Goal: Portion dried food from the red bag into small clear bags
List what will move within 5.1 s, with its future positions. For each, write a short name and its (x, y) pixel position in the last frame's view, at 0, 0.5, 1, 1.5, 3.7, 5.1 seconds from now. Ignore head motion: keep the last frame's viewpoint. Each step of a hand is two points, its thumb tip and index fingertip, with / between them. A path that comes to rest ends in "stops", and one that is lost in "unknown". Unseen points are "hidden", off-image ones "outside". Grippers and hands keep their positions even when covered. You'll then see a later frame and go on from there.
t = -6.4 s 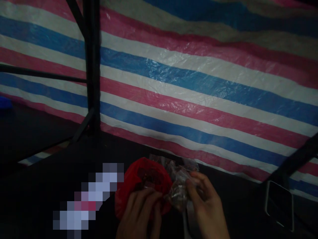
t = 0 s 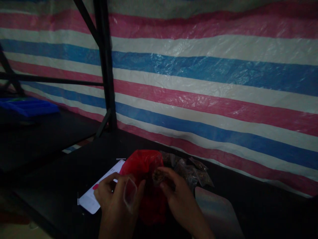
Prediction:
red plastic bag: (144, 176) (144, 176) (144, 176) (144, 176) (144, 176) (140, 181)
small clear zip bag: hidden (143, 195) (147, 191) (151, 186) (137, 170) (129, 166)
right hand: (163, 185)/(155, 169) (154, 209)/(138, 189) (159, 198)/(149, 183) (158, 185)/(153, 176) (138, 197)/(126, 199) (163, 182)/(158, 171)

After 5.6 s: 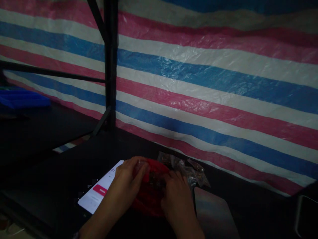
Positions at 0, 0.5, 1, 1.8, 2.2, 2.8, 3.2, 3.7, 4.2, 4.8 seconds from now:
red plastic bag: (152, 186) (153, 192) (155, 197) (157, 203) (156, 199) (158, 190) (158, 190) (158, 190) (158, 190) (154, 189)
small clear zip bag: (142, 170) (149, 179) (148, 179) (147, 185) (133, 170) (137, 167) (133, 174) (155, 183) (156, 187) (134, 182)
left hand: (147, 163)/(149, 164) (154, 180)/(146, 168) (148, 181)/(151, 176) (149, 185)/(150, 177) (143, 169)/(137, 164) (146, 165)/(140, 157) (140, 173)/(140, 163) (150, 184)/(156, 172) (159, 188)/(163, 174) (146, 178)/(144, 176)
right hand: (170, 190)/(160, 179) (169, 187)/(159, 177) (173, 198)/(161, 186) (171, 199)/(156, 194) (175, 210)/(157, 198) (170, 207)/(156, 192) (177, 198)/(165, 183) (170, 190)/(159, 172) (172, 199)/(149, 178) (180, 193)/(164, 180)

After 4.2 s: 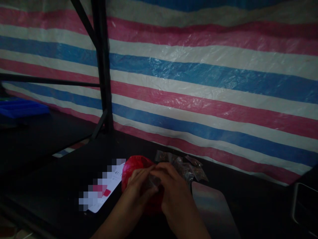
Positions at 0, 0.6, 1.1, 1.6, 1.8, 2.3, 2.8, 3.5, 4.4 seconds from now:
red plastic bag: (139, 178) (147, 183) (148, 178) (149, 183) (149, 182) (147, 179) (148, 182) (148, 185) (144, 184)
small clear zip bag: (152, 183) (130, 179) (146, 193) (141, 193) (139, 193) (131, 190) (125, 184) (130, 182) (122, 180)
left hand: (154, 184)/(158, 170) (140, 175)/(140, 173) (153, 195)/(150, 187) unknown
right hand: (167, 193)/(144, 174) (176, 188)/(160, 177) (181, 203)/(162, 194) (176, 196)/(164, 189) (172, 192)/(159, 181) (169, 187)/(156, 178) (166, 198)/(152, 183) (160, 196)/(150, 183) (157, 203)/(145, 190)

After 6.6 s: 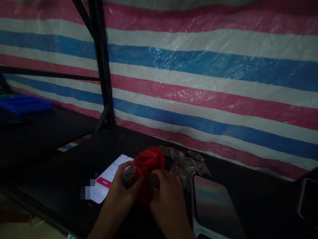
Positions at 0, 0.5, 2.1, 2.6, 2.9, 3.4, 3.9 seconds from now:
red plastic bag: (148, 171) (147, 169) (151, 177) (147, 176) (146, 173) (150, 176) (158, 175)
small clear zip bag: (129, 175) (131, 174) (131, 173) (127, 173) (124, 172) (134, 174) (151, 178)
left hand: (145, 174)/(135, 163) (144, 177)/(137, 163) (144, 171)/(138, 162) (139, 171)/(135, 162) (133, 169)/(135, 167) (145, 171)/(140, 163) (153, 179)/(154, 168)
right hand: (157, 191)/(149, 178) (159, 189)/(151, 176) (167, 190)/(156, 175) (165, 192)/(153, 178) (166, 196)/(153, 181) (163, 187)/(153, 175) (163, 181)/(151, 166)

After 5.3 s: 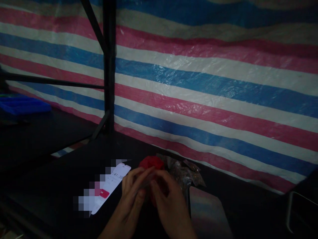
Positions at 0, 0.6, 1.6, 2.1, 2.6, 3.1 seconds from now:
small clear zip bag: (148, 185) (211, 205) (211, 211) (213, 210) (206, 208) (176, 194)
left hand: (143, 185)/(151, 172) (142, 191)/(146, 187) (137, 195)/(135, 193) unknown
right hand: (151, 181)/(147, 172) (210, 186)/(207, 187) (250, 184)/(242, 181) (217, 191)/(213, 194) (207, 192)/(206, 185) (182, 188)/(180, 191)

